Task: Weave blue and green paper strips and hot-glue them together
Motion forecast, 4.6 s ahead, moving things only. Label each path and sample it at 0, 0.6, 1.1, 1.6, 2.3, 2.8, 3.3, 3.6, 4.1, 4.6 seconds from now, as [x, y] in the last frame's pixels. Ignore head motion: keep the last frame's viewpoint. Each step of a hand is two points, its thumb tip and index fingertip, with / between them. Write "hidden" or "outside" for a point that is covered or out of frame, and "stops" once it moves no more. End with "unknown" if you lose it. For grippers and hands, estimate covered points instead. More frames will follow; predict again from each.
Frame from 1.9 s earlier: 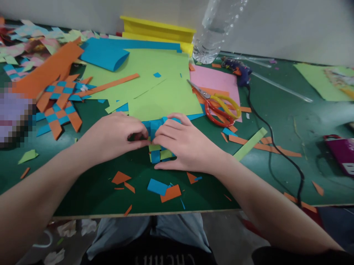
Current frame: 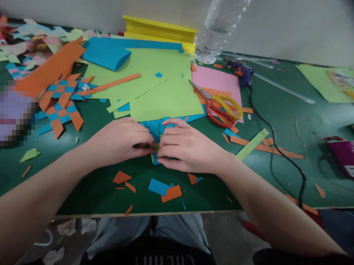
blue and green woven paper strips: [159, 144] [159, 143] [159, 143] [160, 147] [162, 146] [167, 142] stops
left hand: [155, 145]/[149, 149] [152, 137]/[147, 141] [151, 140]/[142, 140] [149, 140]/[145, 141] [151, 139]/[144, 142] [149, 137]/[144, 138] [158, 144]/[152, 132] [160, 146]/[153, 139] [157, 146]/[152, 137] [153, 151]/[141, 141]
right hand: [157, 158]/[161, 158] [156, 162]/[161, 161] [156, 165]/[160, 160] [156, 164]/[157, 149] [156, 166]/[155, 144] [165, 160]/[163, 133] [169, 165]/[161, 133] [168, 165]/[159, 133] [166, 164]/[156, 133] [177, 161]/[165, 128]

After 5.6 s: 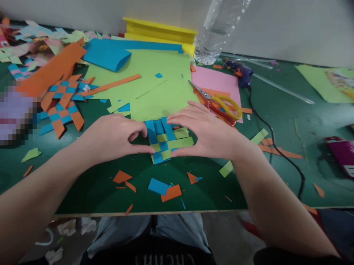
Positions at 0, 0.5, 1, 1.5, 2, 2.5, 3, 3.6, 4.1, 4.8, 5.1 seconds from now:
left hand: [152, 149]/[138, 141] [150, 152]/[137, 148] [156, 162]/[136, 154] [156, 158]/[140, 150] [159, 161]/[162, 150] [158, 160]/[159, 154] [155, 161]/[159, 150] [158, 159]/[154, 148] [159, 156]/[155, 145] [159, 143]/[164, 138] [158, 138]/[162, 139]
right hand: [169, 155]/[167, 130] [181, 137]/[185, 146] [181, 140]/[188, 148] [181, 140]/[188, 148] [177, 155]/[188, 147] [182, 151]/[192, 148] [179, 150]/[187, 148] [175, 165]/[178, 152] [168, 164]/[178, 153] [175, 151]/[182, 152] [176, 152]/[184, 152]

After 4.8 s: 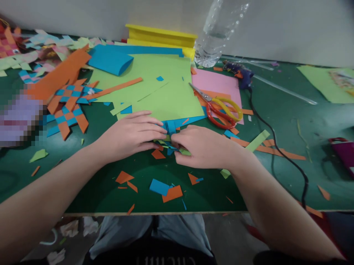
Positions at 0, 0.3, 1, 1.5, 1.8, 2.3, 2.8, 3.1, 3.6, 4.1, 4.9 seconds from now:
blue and green woven paper strips: [169, 139] [168, 138] [166, 119] [158, 127] [154, 128] [161, 123] [160, 126] [158, 126] [158, 133] [155, 131] [151, 134]
left hand: [160, 145]/[165, 139] [159, 140]/[163, 140] [151, 118]/[147, 119] [151, 118]/[149, 107] [151, 117]/[151, 110] [143, 109]/[138, 123] [147, 125]/[163, 118] [133, 108]/[158, 107] [161, 129]/[155, 132] [158, 131]/[157, 126] [152, 121]/[146, 124]
right hand: [176, 152]/[182, 153] [176, 153]/[185, 154] [173, 122]/[176, 117] [164, 142]/[165, 104] [164, 142]/[156, 136] [173, 121]/[172, 120] [170, 123]/[170, 121] [169, 124]/[171, 124] [162, 132]/[163, 128] [166, 132]/[164, 134] [167, 131]/[166, 135]

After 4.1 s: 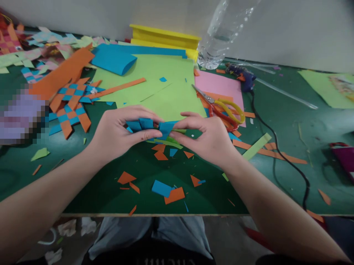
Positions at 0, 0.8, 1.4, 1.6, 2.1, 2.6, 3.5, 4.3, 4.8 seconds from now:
blue and green woven paper strips: [159, 132] [155, 135] [153, 132] [153, 132] [154, 133] [145, 120] [151, 113] [154, 114] [154, 114]
left hand: [162, 132]/[162, 128] [157, 122]/[151, 125] stops
right hand: [170, 133]/[168, 135] [171, 132]/[170, 136] [167, 139]/[167, 142] [167, 139]/[168, 143] [164, 145]/[164, 134] [166, 134]/[180, 143] [171, 130]/[182, 135] [171, 129]/[193, 135] [172, 129]/[187, 138]

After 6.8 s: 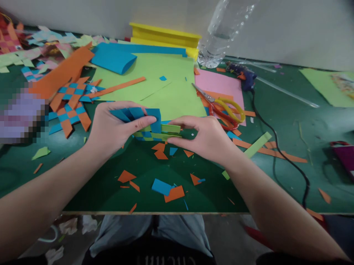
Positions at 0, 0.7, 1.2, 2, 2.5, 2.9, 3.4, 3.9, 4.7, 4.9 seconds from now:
blue and green woven paper strips: [152, 127] [151, 126] [152, 126] [158, 123] [155, 127] [155, 127] [154, 129] [151, 127] [153, 128] [155, 131]
left hand: [157, 119]/[148, 117] [155, 118]/[150, 115] [154, 116]/[147, 114] [153, 115]/[148, 120] [160, 125]/[154, 127] [159, 123]/[150, 126] [158, 123]/[152, 121] [158, 120]/[155, 113] [159, 121]/[154, 124] [160, 125]/[149, 132]
right hand: [166, 141]/[166, 130] [172, 131]/[167, 132] [167, 137]/[166, 128] [176, 127]/[176, 126] [172, 128]/[172, 129] [175, 128]/[175, 129] [167, 140]/[175, 145] [169, 138]/[186, 142] [172, 129]/[167, 118] [169, 132]/[164, 131]

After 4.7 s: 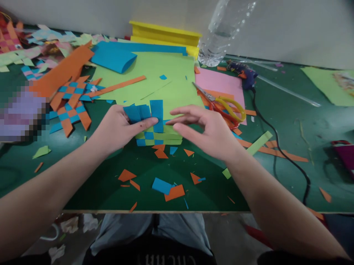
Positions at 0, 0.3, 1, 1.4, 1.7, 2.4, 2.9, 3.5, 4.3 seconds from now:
blue and green woven paper strips: [153, 127] [155, 130] [155, 127] [164, 120] [165, 125] [182, 130] [174, 136] [174, 141] [174, 141]
left hand: [159, 120]/[154, 123] [161, 124]/[149, 131] [160, 122]/[149, 130] [157, 122]/[151, 129] [159, 127]/[161, 128] [173, 139]/[171, 108] [164, 129]/[163, 123] [167, 137]/[169, 122] [164, 136]/[167, 126]
right hand: [172, 128]/[167, 117] [170, 131]/[164, 130] [173, 128]/[168, 128] [181, 121]/[176, 120] [167, 131]/[170, 125] [172, 122]/[182, 131] [178, 115]/[179, 119] [176, 118]/[180, 126] [176, 118]/[181, 125]

